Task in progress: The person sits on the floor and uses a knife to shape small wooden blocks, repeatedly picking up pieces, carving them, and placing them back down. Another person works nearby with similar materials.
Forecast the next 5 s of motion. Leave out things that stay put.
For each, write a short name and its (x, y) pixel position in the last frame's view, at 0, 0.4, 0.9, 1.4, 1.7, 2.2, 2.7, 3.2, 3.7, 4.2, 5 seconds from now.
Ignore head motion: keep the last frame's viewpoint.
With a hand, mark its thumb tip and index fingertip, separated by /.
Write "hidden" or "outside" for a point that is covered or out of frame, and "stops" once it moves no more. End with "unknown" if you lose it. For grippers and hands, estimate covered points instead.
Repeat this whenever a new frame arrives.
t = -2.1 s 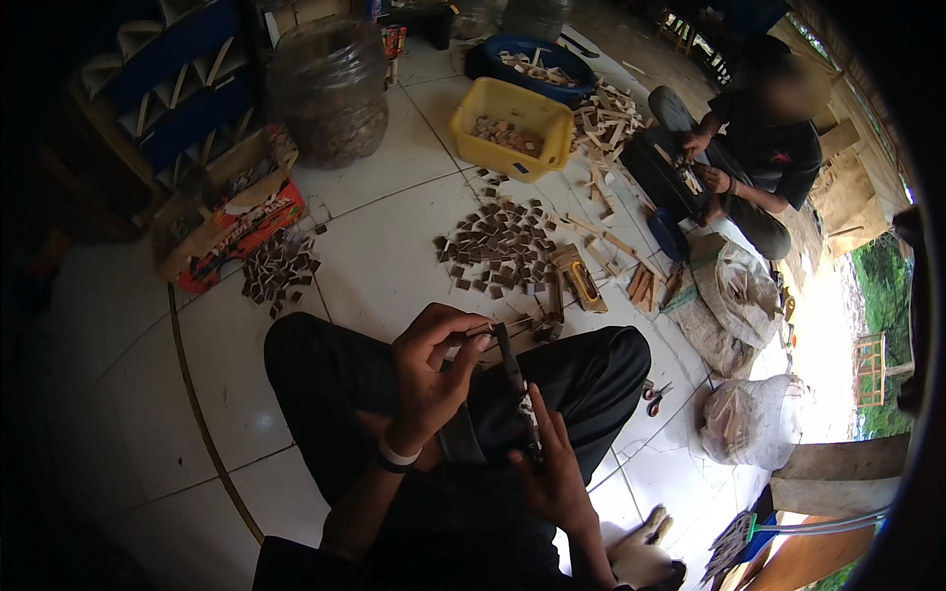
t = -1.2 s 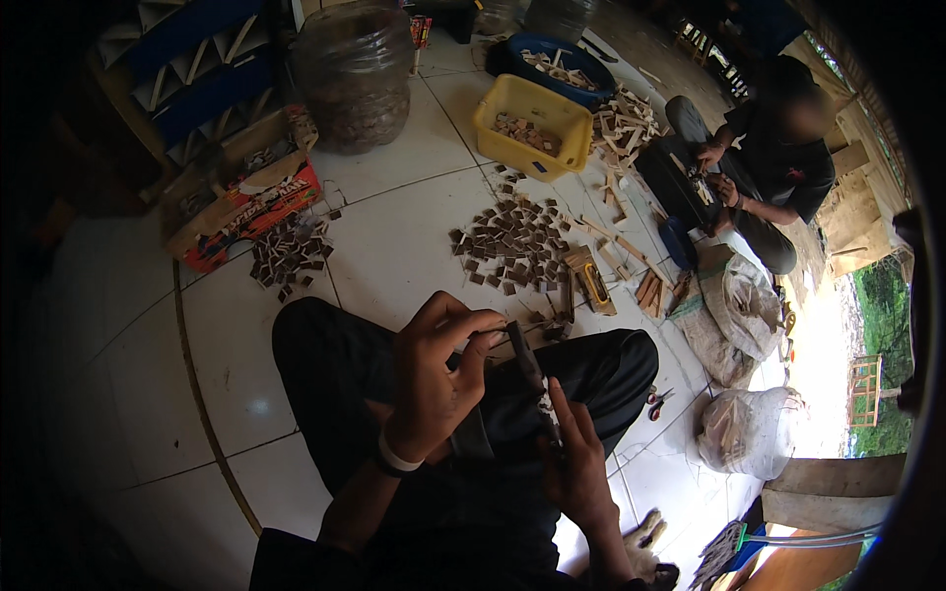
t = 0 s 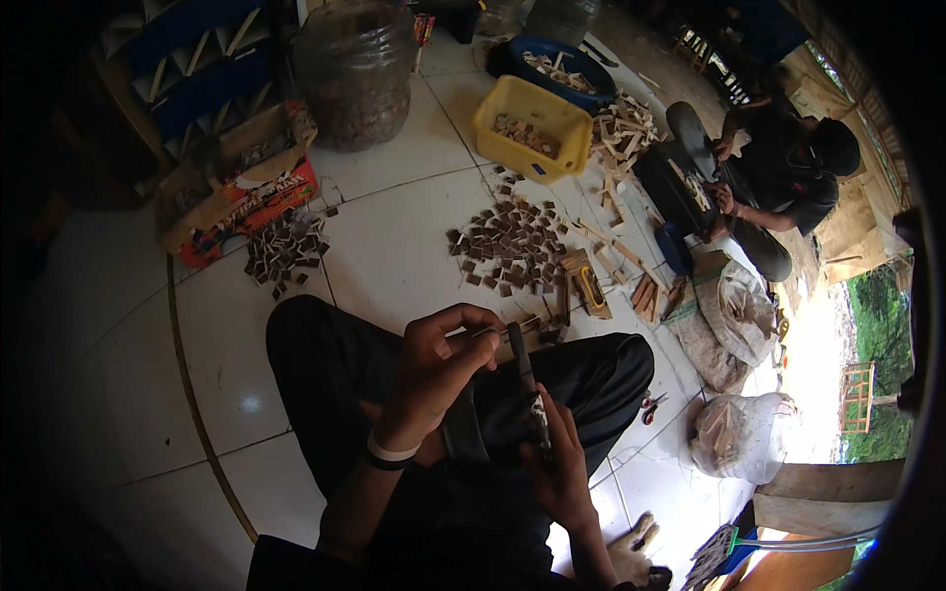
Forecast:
metal pliers with worn handles: (531, 390) (526, 386) (508, 384) (504, 379) (505, 379) (515, 374) (525, 387) (527, 390) (524, 393) (521, 394) (511, 411)
small brown square block with wire: (485, 331) (476, 327) (469, 322) (461, 328) (470, 330) (440, 316) (450, 316) (462, 322) (464, 311) (465, 315) (461, 322)
left hand: (496, 338)/(503, 329) (492, 336)/(496, 324) (478, 331)/(471, 294) (464, 333)/(466, 300) (470, 334)/(474, 302) (446, 326)/(451, 308) (455, 321)/(469, 316) (469, 329)/(478, 325) (466, 316)/(477, 311) (483, 323)/(480, 292) (485, 343)/(489, 323)
right hand: (521, 446)/(539, 387) (518, 445)/(536, 387) (497, 447)/(514, 384) (519, 441)/(521, 371) (523, 441)/(522, 375) (526, 434)/(529, 368) (527, 442)/(532, 381) (523, 444)/(534, 384) (520, 441)/(531, 387) (514, 441)/(531, 386) (497, 480)/(505, 409)

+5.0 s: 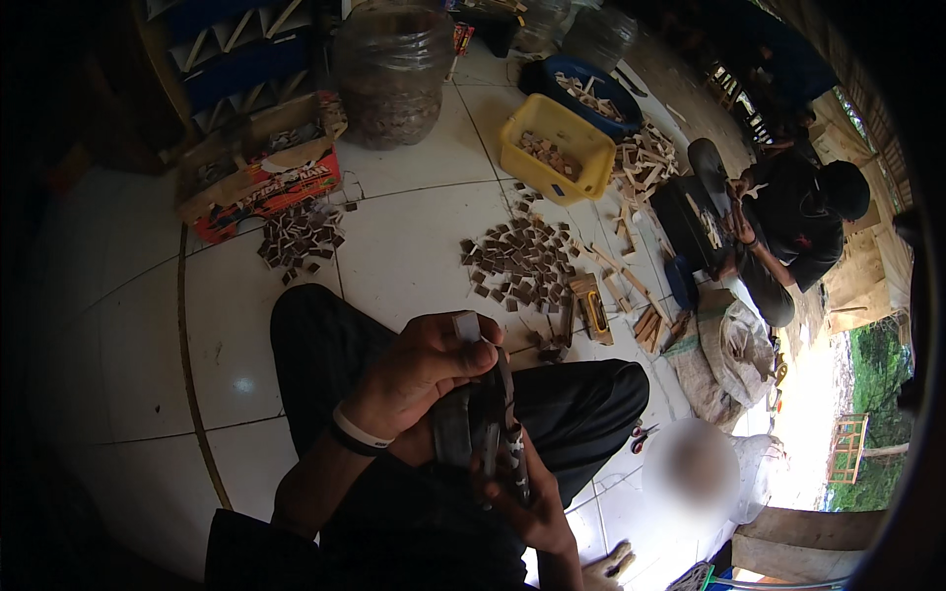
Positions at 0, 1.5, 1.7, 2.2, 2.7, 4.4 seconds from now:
metal pliers with worn handles: (504, 423) (515, 401) (514, 407) (533, 393) (576, 409) (533, 400)
small brown square block with wire: (467, 328) (499, 334) (504, 347) (498, 339) hidden hidden
left hand: (488, 351)/(494, 333) (490, 346)/(503, 315) (491, 362)/(506, 331) (488, 350)/(500, 329) (381, 283)/(396, 288) (522, 344)/(519, 314)
right hand: (482, 488)/(498, 420) (496, 472)/(530, 402) (478, 478)/(481, 442) (506, 435)/(517, 436) (561, 435)/(556, 415) (516, 460)/(517, 422)

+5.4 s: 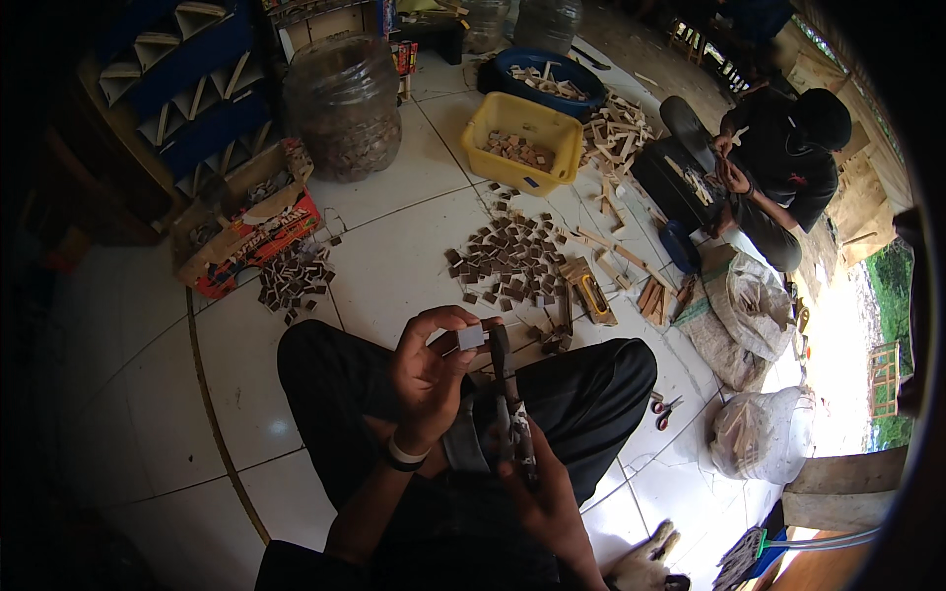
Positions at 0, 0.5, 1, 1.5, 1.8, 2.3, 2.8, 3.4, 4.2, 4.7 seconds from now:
metal pliers with worn handles: (508, 399) (501, 397) (491, 395) (517, 372) (532, 375) (524, 390) (522, 395) (516, 408) (515, 417) (510, 419)
small brown square block with wire: (470, 337) (457, 336) (454, 336) (440, 321) (435, 313) (450, 325) (452, 329) (444, 334) (447, 341) (453, 332)
left hand: (472, 348)/(460, 322) (460, 347)/(452, 316) (448, 344)/(449, 314) (441, 332)/(439, 306) (434, 320)/(438, 296) (449, 330)/(457, 310) (450, 339)/(459, 313) (481, 348)/(484, 307) (482, 360)/(489, 332) (462, 350)/(485, 301)
right hand: (498, 466)/(512, 413) (491, 467)/(509, 402) (503, 451)/(510, 388) (524, 430)/(536, 367) (534, 433)/(543, 370) (524, 446)/(533, 383) (522, 450)/(530, 389) (520, 451)/(521, 394) (507, 478)/(512, 409) (507, 491)/(505, 416)

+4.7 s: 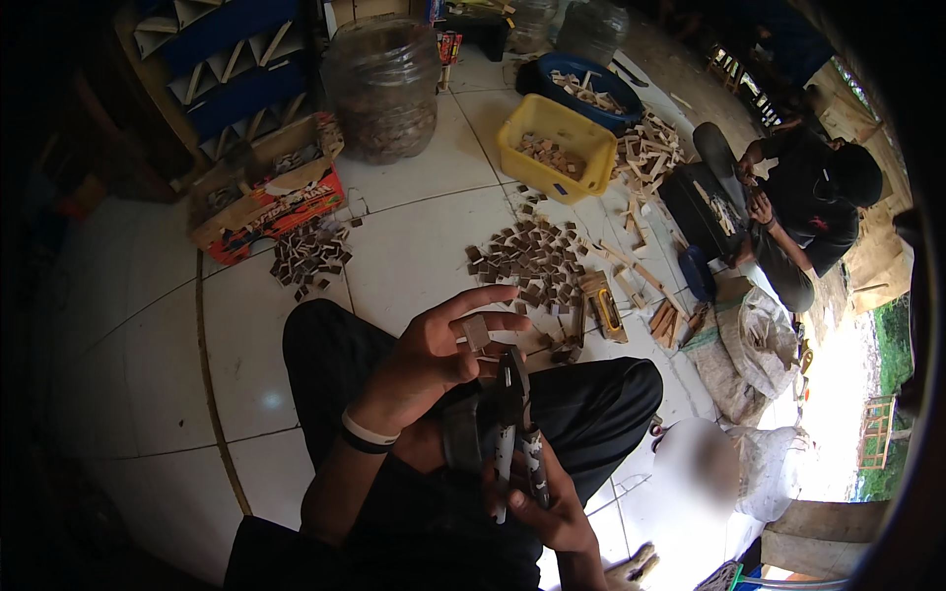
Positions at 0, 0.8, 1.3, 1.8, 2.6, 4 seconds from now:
metal pliers with worn handles: (517, 426) (532, 410) (535, 411) (522, 417) (585, 400) (606, 396)
small brown square block with wire: (476, 331) (512, 345) (520, 349) (496, 365) hidden hidden
left hand: (484, 351)/(510, 303) (504, 360)/(518, 326) (513, 370)/(527, 334) (491, 374)/(501, 356) (324, 293)/(333, 280) (466, 279)/(465, 268)
right hand: (505, 497)/(512, 421) (521, 484)/(535, 413) (511, 480)/(518, 426) (496, 460)/(505, 462) (579, 431)/(568, 415) (582, 430)/(585, 402)

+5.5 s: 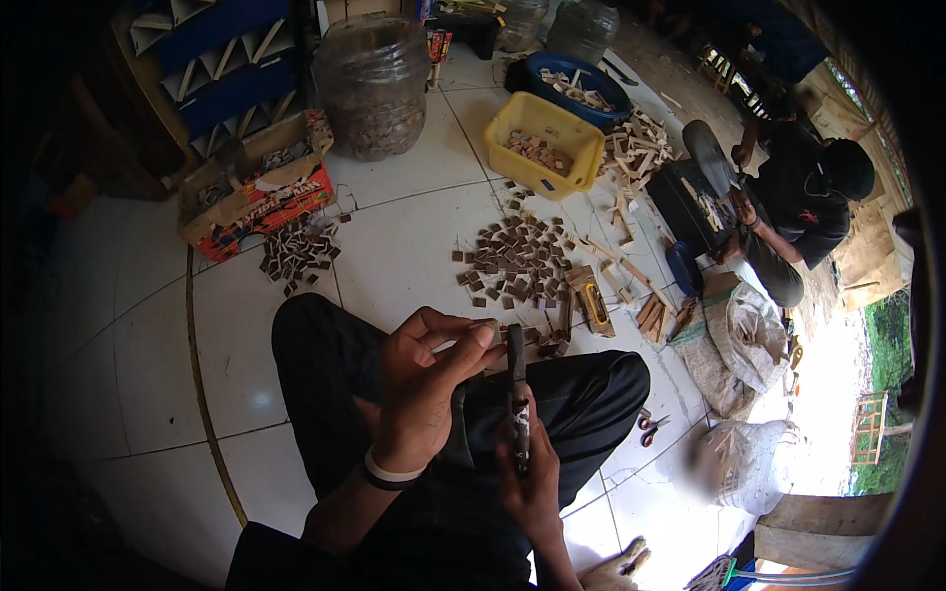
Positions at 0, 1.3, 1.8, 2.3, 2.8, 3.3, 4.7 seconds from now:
metal pliers with worn handles: (519, 397) (480, 387) (485, 400) stops
small brown square block with wire: (486, 331) (448, 334) (446, 332) (444, 332) (444, 333) (438, 328) (430, 327)
left hand: (479, 332)/(473, 324) (460, 351)/(453, 333) (438, 331)/(446, 320) (440, 333)/(450, 324) (440, 331)/(452, 324) (438, 330)/(447, 318) (431, 329)/(439, 318)
right hand: (501, 446)/(527, 386) (495, 431)/(497, 376) (480, 445)/(498, 391) stops

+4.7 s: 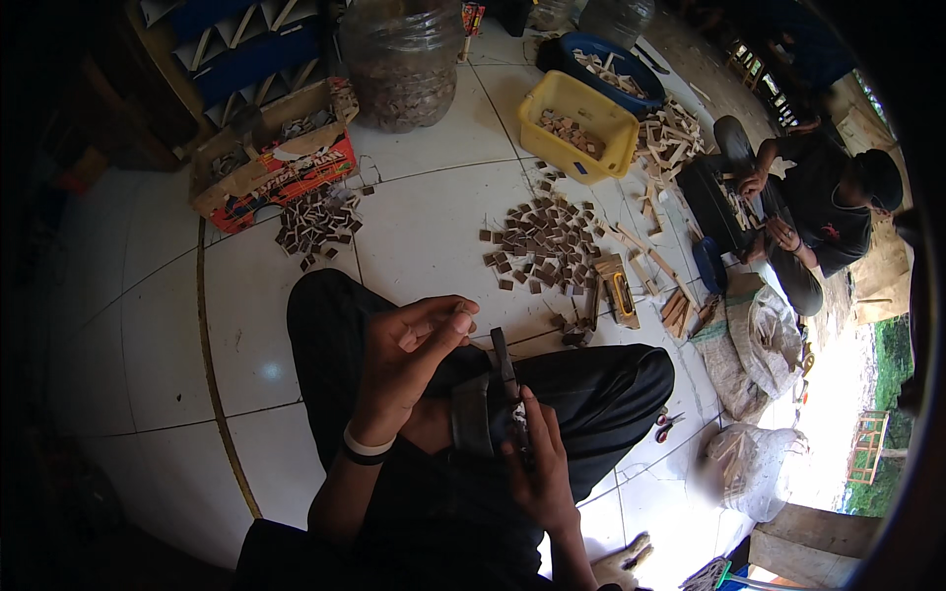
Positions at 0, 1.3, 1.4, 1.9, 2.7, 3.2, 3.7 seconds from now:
metal pliers with worn handles: (513, 397) (498, 394) (498, 394) (505, 417) (528, 421) (530, 425) (534, 433)
small brown square block with wire: (464, 313) (446, 306) (442, 316) (471, 326) (511, 330) (515, 329) (524, 341)
left hand: (466, 316)/(473, 304) (455, 310)/(455, 277) (473, 318)/(464, 269) (499, 338)/(492, 287) (491, 345)/(516, 314) (511, 337)/(526, 318) (520, 349)/(534, 327)
right hand: (508, 443)/(525, 387) (494, 442)/(509, 384) (495, 442)/(508, 385) (493, 477)/(506, 403) (522, 489)/(522, 411) (519, 494)/(526, 420) (517, 496)/(543, 430)

